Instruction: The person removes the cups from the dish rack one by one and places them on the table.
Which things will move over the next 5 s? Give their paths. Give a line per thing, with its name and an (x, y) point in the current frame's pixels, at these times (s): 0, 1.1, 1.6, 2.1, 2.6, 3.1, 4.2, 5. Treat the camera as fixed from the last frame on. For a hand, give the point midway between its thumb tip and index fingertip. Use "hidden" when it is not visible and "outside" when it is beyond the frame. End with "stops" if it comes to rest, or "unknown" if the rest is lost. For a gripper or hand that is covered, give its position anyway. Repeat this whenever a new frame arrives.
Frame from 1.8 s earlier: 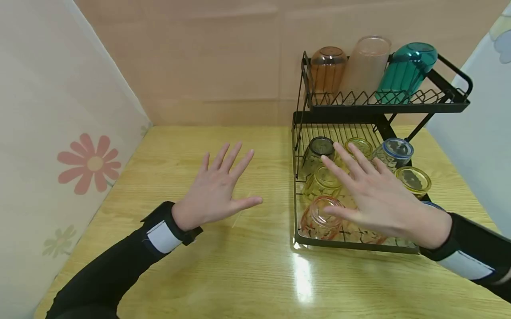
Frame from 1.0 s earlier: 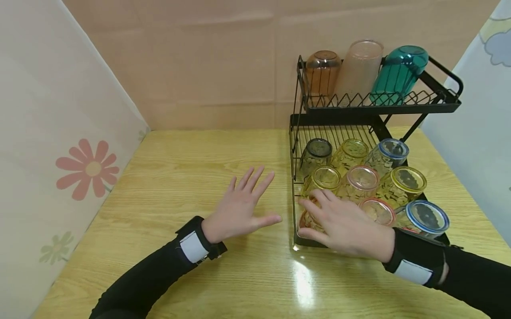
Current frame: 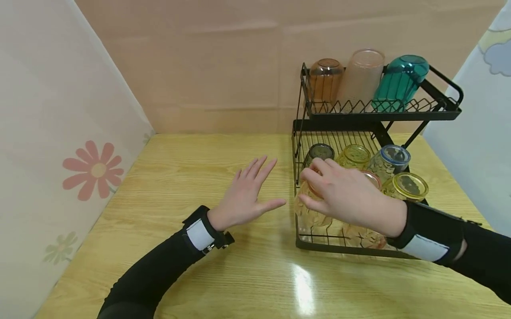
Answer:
orange-pink glass cup: (315, 204) (251, 152) (236, 158) (225, 163) (207, 165) (184, 159) (169, 159) (171, 157)
left hand: (284, 179) (221, 147) (224, 149) (216, 150) (197, 147) (183, 145) (164, 146) (213, 133)
right hand: (308, 192) (266, 135) (249, 145) (240, 150) (247, 178) (287, 202) (355, 202) (367, 214)

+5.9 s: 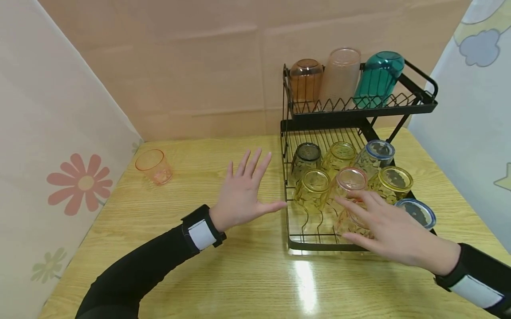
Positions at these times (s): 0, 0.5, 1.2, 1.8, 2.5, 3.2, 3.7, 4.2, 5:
orange-pink glass cup: (354, 222) (353, 221) (354, 210) (327, 184) (275, 165) (243, 149) (236, 156) (232, 172) (197, 164)
left hand: (282, 180) (304, 198) (323, 200) (301, 176) (241, 153) (225, 140) (227, 142) (222, 154) (200, 151)
right hand: (346, 220) (348, 220) (348, 199) (326, 169) (290, 138) (256, 129) (248, 139) (248, 168) (296, 188)

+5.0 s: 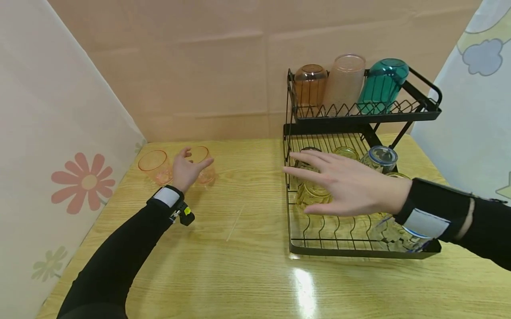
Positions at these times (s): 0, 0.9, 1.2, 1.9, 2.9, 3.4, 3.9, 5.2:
blue glass cup: (401, 235) (401, 235) (401, 235) (401, 235) (401, 235) (394, 226) (397, 217) (334, 176)
left hand: (203, 152) (197, 154) (198, 153) (228, 144) (296, 180) (318, 192) (339, 199) (301, 163)
right hand: (299, 191) (369, 191) (375, 193) (394, 206) (396, 226) (394, 225) (400, 210) (344, 151)

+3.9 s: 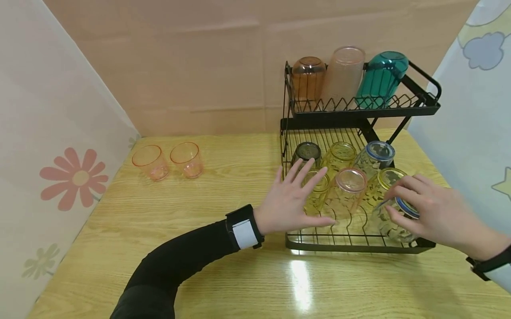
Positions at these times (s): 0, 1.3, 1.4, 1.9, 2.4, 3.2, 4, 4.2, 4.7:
blue glass cup: (396, 216) (330, 173) (323, 168) (293, 148) (265, 148) (247, 156) (226, 157) stops
left hand: (336, 195) (298, 159) (286, 155) (250, 140) (253, 134) (235, 139) (232, 144) stops
right hand: (397, 207) (342, 146) (337, 143) (312, 126) (281, 127) (267, 167) (289, 212) (294, 205) (310, 187)

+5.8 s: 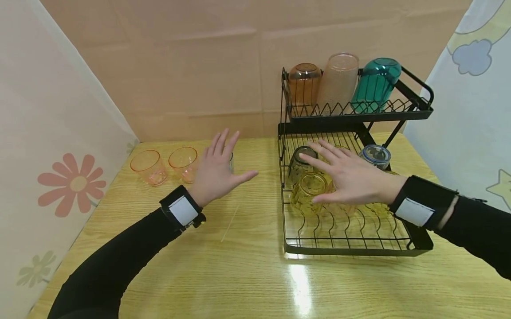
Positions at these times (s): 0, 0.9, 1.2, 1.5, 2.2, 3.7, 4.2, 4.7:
yellow glass cup: (309, 191) (309, 191) (310, 193) (309, 193) (303, 179) (254, 149) (247, 154) (257, 158)
left hand: (251, 152) (298, 188) (302, 195) unknown
right hand: (313, 178) (299, 195) (298, 193) (297, 190) (295, 170) (270, 129) (257, 139) (277, 183)

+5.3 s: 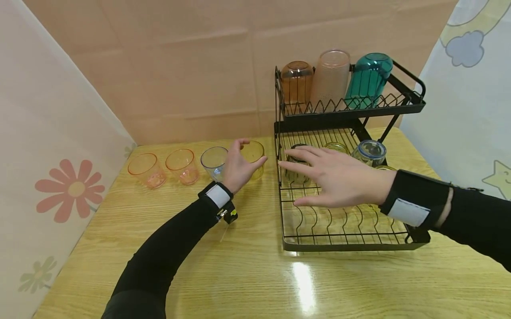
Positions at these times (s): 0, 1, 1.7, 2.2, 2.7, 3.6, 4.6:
pale pink glass cup: (338, 189) (338, 189) (338, 189) (338, 189) (338, 189) (340, 190) (311, 172)
left hand: (261, 149) (260, 151) (262, 137) (281, 147) (305, 158) (322, 176) (277, 157)

